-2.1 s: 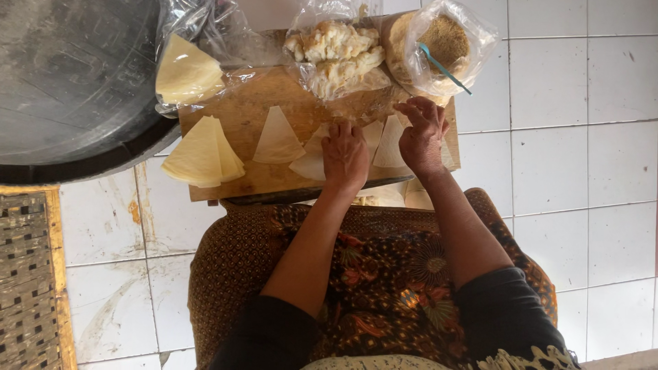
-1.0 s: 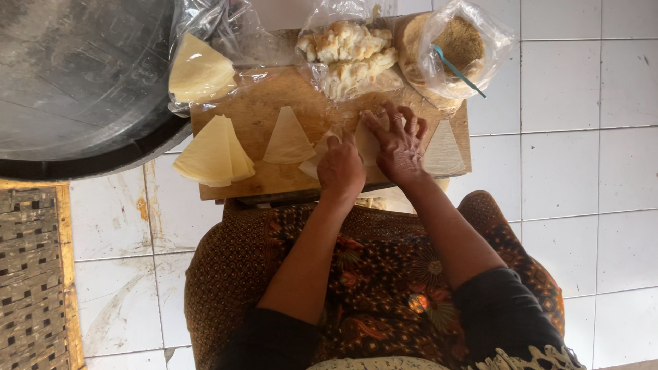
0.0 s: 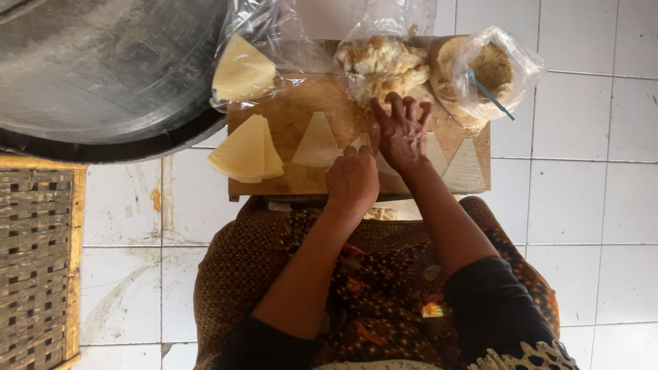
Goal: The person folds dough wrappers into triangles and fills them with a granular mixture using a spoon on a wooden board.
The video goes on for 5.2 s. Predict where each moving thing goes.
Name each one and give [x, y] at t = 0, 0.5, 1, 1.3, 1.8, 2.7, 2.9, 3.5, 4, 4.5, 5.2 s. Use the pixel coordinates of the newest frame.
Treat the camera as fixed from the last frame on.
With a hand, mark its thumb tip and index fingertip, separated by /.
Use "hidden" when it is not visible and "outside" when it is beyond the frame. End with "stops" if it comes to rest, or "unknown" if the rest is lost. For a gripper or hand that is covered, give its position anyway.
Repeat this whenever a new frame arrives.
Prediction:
left hand: [371, 167]/[361, 156] [338, 172]/[322, 164] [337, 183]/[323, 164] [338, 183]/[321, 165] [338, 173]/[332, 159] [412, 202]/[407, 189] [411, 203]/[408, 188] [436, 210]/[439, 187] [432, 208]/[435, 191] [432, 205]/[438, 189] [431, 212]/[439, 191]
right hand: [396, 125]/[372, 100] [394, 116]/[368, 96] [356, 136]/[326, 111] [340, 132]/[323, 113] [458, 152]/[430, 136] [455, 164]/[435, 136] [445, 171]/[423, 150] [479, 187]/[457, 147] [483, 190]/[464, 154] [489, 182]/[463, 174] [465, 197]/[458, 166]

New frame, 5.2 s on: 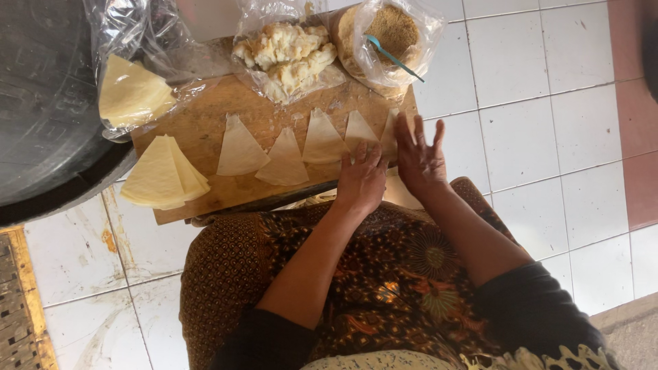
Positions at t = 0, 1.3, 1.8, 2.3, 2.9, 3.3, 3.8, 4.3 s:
small teal plastic spoon: [395, 60] [395, 60] [395, 60] [389, 53] [399, 38] [422, 50] [387, 135] [383, 140]
left hand: [379, 181]/[383, 158] [379, 182]/[383, 155] [379, 180]/[381, 156] [358, 177]/[355, 150] [320, 170]/[307, 137] [315, 164]/[300, 129] stops
right hand: [411, 156]/[396, 128] [428, 165]/[417, 151] [441, 138]/[444, 116] [403, 76]/[403, 62] [425, 41]/[412, 44] [450, 78]/[438, 63] [416, 134]/[406, 130] [413, 132]/[405, 131]

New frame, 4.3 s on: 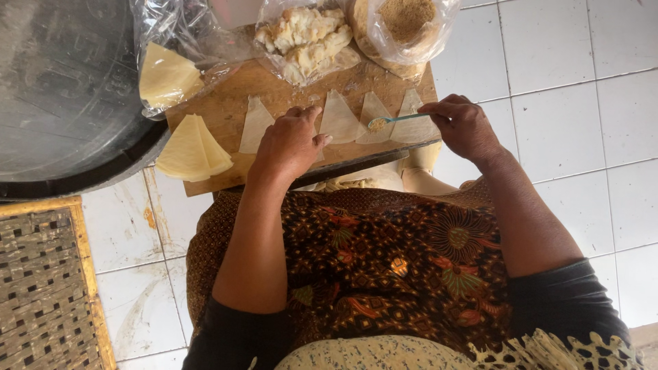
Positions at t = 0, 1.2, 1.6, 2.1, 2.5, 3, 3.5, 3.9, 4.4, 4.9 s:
small teal plastic spoon: [399, 119] [397, 113] [359, 126] [446, 26] [419, 36] [443, 42] [446, 122] stops
right hand: [430, 112]/[422, 111] [429, 115]/[421, 109] [388, 122]/[379, 119] [480, 46]/[464, 40] [449, 45]/[440, 40] [471, 69]/[461, 55] [476, 129]/[467, 124] [479, 126]/[467, 119] stops

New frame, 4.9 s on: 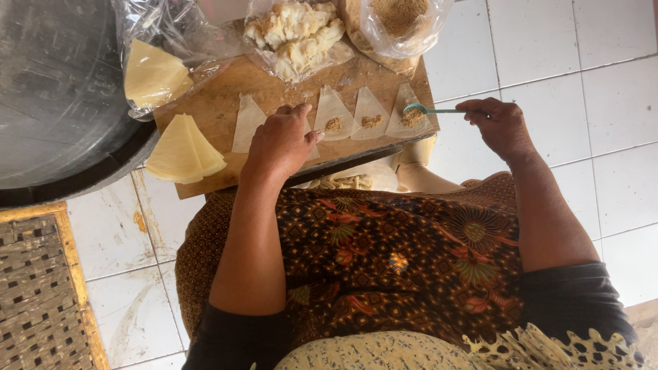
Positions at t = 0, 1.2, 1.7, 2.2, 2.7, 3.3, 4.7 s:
small teal plastic spoon: [436, 111] [355, 119] [312, 136] [318, 134] [303, 117] [273, 133] [412, 30]
left hand: [319, 136]/[303, 105] [286, 125]/[266, 98] [262, 132]/[238, 104] [263, 138]/[237, 110] [256, 132]/[232, 105] [236, 129]/[209, 110] [371, 134]/[360, 127]
right hand: [471, 114]/[460, 107] [386, 119]/[379, 112] [343, 133]/[333, 131] [348, 131]/[338, 130] [333, 115]/[324, 114] [299, 132]/[288, 130] [442, 111]/[446, 105]

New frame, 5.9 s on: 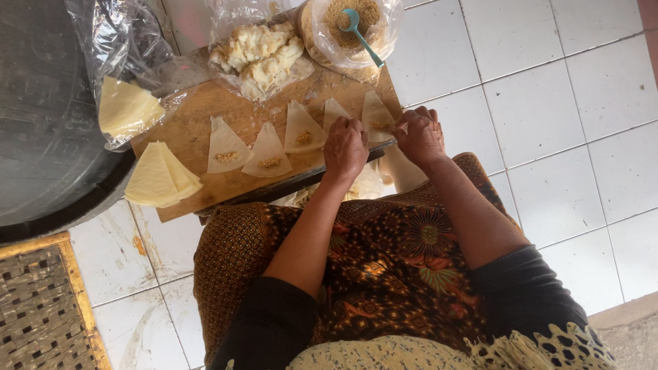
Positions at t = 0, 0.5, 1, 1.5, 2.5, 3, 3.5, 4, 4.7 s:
left hand: [365, 134]/[359, 132] [370, 124]/[366, 122] [366, 124]/[364, 111] [360, 128]/[363, 115] [359, 132]/[364, 116] [363, 136]/[365, 132] [368, 132]/[366, 123] [364, 133]/[360, 130] [363, 130]/[357, 126]
right hand: [395, 130]/[400, 129] [392, 127]/[393, 125] [393, 125]/[390, 120] [387, 125]/[379, 126] [396, 133]/[384, 131] [378, 139]/[379, 132] [379, 123]/[381, 123] stops

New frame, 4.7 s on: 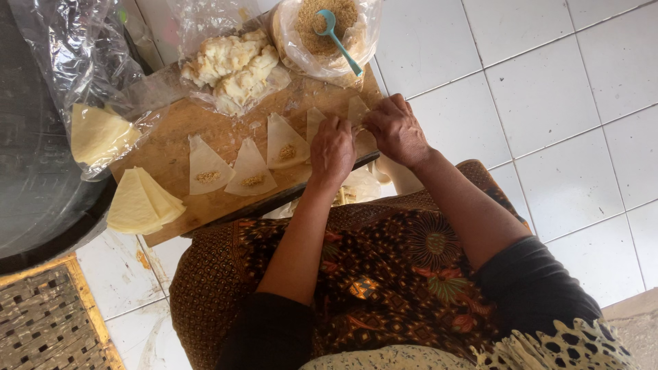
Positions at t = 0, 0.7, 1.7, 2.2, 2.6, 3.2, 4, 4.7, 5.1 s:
thin triangular dough wrapper: [359, 117] [360, 113] [355, 99] hidden hidden hidden hidden hidden hidden
left hand: [353, 129]/[347, 125] [346, 138]/[347, 108] [315, 136]/[313, 123] [265, 179]/[262, 180] [269, 150]/[261, 152] [280, 146]/[271, 143] [287, 145]/[277, 133] [289, 155]/[289, 144] [287, 146]/[285, 138]
right hand: [366, 123]/[367, 124] [357, 131]/[360, 100] [353, 108]/[358, 92] [318, 197]/[320, 191] [317, 134]/[316, 131] [313, 136]/[309, 129] [301, 134]/[299, 138] [297, 132]/[299, 137] [297, 138]/[297, 133]

